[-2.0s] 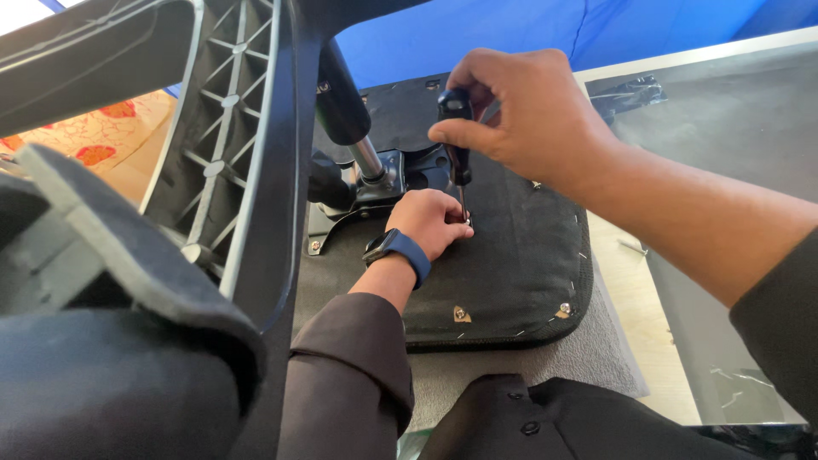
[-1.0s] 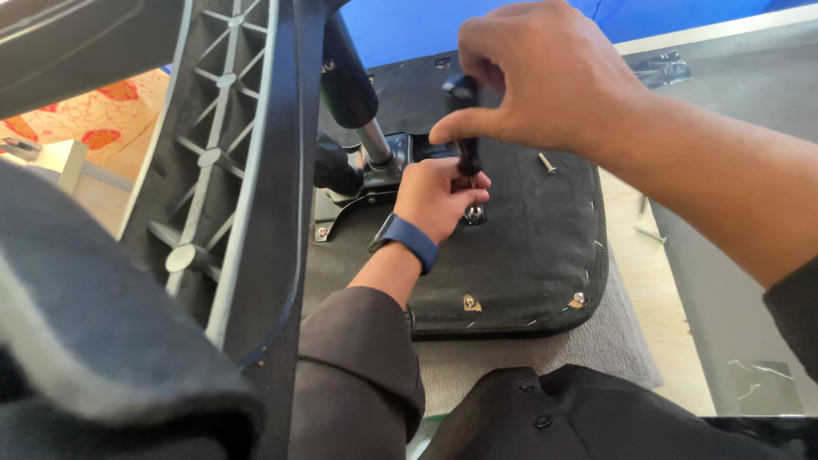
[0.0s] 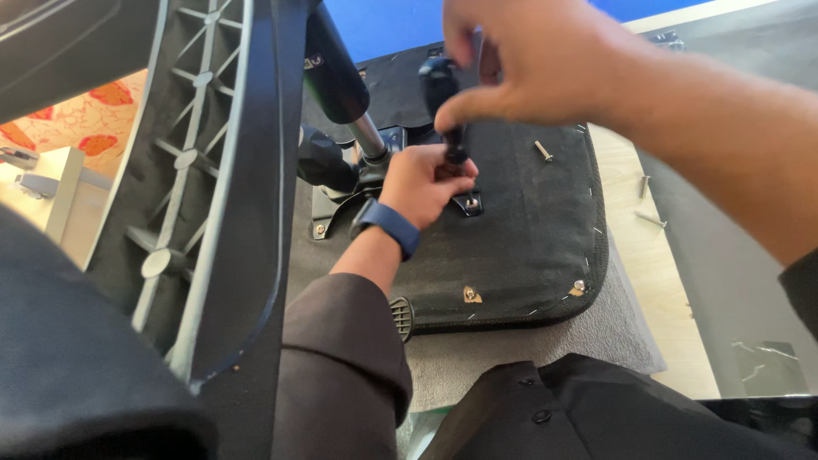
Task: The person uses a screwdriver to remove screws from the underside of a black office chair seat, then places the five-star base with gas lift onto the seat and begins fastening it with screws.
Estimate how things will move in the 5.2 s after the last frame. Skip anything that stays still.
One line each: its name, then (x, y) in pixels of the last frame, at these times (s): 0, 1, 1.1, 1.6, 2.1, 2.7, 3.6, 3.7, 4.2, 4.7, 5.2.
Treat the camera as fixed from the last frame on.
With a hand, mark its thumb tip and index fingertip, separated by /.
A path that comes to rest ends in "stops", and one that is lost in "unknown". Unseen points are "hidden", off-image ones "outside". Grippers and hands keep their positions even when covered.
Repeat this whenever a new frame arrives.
black-handled screwdriver: (449, 125) (452, 134) (461, 128) (461, 128) (453, 126) (453, 128) (457, 134) (455, 131) (455, 132) (457, 136) (465, 142)
left hand: (469, 185)/(468, 178) (467, 184)/(475, 174) (469, 179)/(473, 165) (468, 177)/(458, 142) (469, 172)/(465, 140) (471, 167)/(476, 124) (464, 169)/(456, 138) (467, 165)/(463, 144) (470, 168)/(481, 138) (475, 169)/(477, 139) (458, 169)/(463, 137)
right hand: (448, 123)/(474, 59) (467, 117)/(426, 94) (454, 122)/(443, 67) (463, 103)/(476, 62) (439, 102)/(474, 45) (438, 119)/(413, 89) (455, 120)/(491, 79) (441, 113)/(460, 67) (441, 138)/(410, 84) (441, 139)/(414, 87) (450, 126)/(452, 74)

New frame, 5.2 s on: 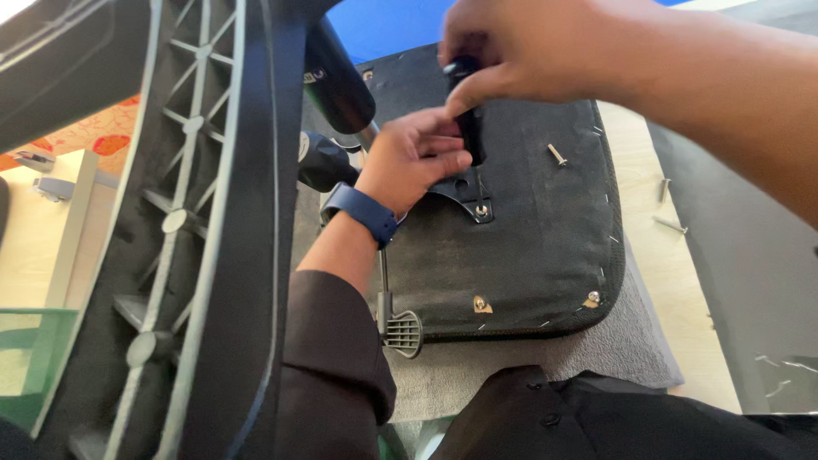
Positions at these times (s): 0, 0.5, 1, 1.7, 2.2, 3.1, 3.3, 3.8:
black-handled screwdriver: (470, 125) (502, 72) (449, 106) (254, 308) (249, 301) (175, 228) (220, 220) (214, 244)
black office chair seat with five-star base: (422, 185) (422, 185) (422, 185) (358, 231) (356, 219) (384, 205) (397, 218) (367, 200)
silver screw: (557, 155) (557, 155) (576, 110) hidden hidden hidden hidden hidden
left hand: (463, 154)/(468, 120) (467, 127)/(444, 133) (424, 175)/(411, 189) (299, 324)/(318, 323) (281, 309)/(306, 299) (206, 239)/(229, 242) (250, 246)/(271, 255) (238, 258)/(256, 267)
right hand: (455, 108)/(457, 53) (571, 14)/(566, 32) (581, 115)/(588, 114) (344, 55)/(344, 68) (320, 51)/(324, 65) (345, 19)/(349, 35) (349, 9)/(353, 26) (368, 15)/(370, 33)

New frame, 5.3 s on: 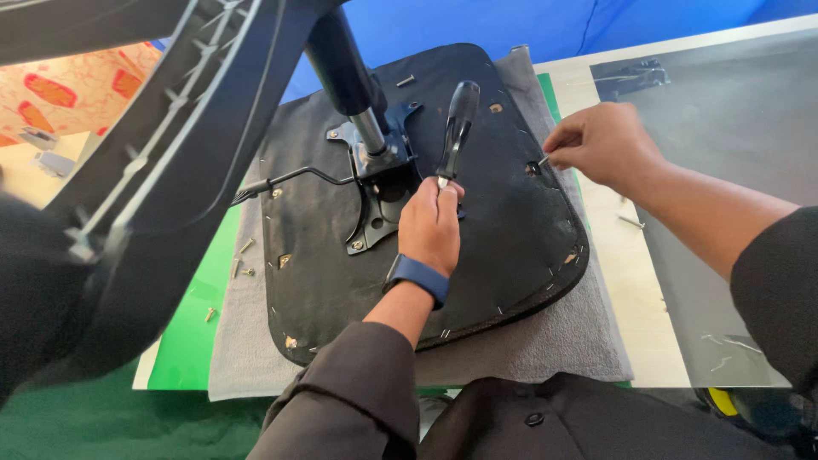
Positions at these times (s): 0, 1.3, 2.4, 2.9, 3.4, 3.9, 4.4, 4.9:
black-handled screwdriver: (455, 135) (465, 121) (428, 142) (380, 200) (322, 251) (300, 208) (276, 168) (253, 157)
black office chair seat with five-star base: (409, 204) (423, 199) (437, 195) (442, 199) (426, 200) (407, 190) (394, 172) (380, 170)
left hand: (446, 187)/(456, 195) (449, 174)/(460, 174) (405, 192)/(412, 192) (363, 245)/(366, 243) (321, 259)/(321, 258) (287, 252)/(286, 249) (262, 213)/(262, 214) (234, 197)/(233, 196)
right hand: (555, 160)/(549, 150) (533, 184)/(567, 182) (550, 173)/(584, 180) (548, 179)/(559, 172) (534, 156)/(559, 157) (513, 149)/(543, 146) (515, 135)/(519, 126) (503, 123)/(515, 106)

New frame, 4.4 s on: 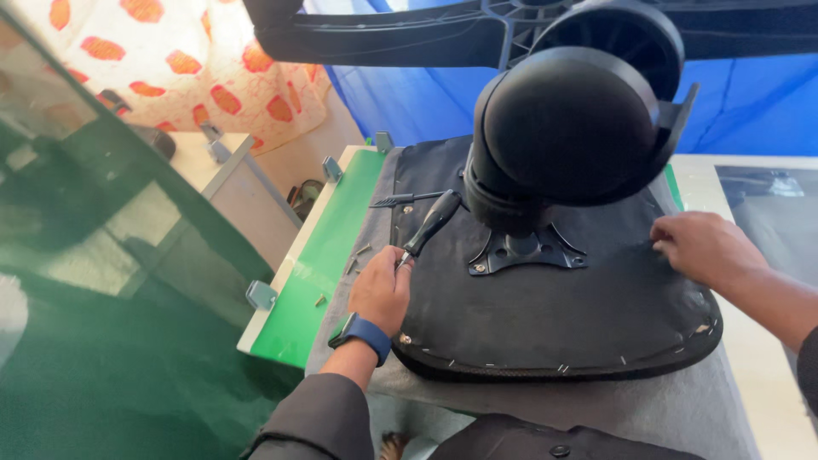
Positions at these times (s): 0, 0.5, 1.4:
black-handled screwdriver: (429, 226) (409, 212) (446, 214)
left hand: (408, 263)/(405, 263) (385, 243)/(382, 241) (417, 248)/(413, 237)
right hand: (658, 241)/(662, 233) (644, 226)/(659, 212) (521, 281)/(582, 227)

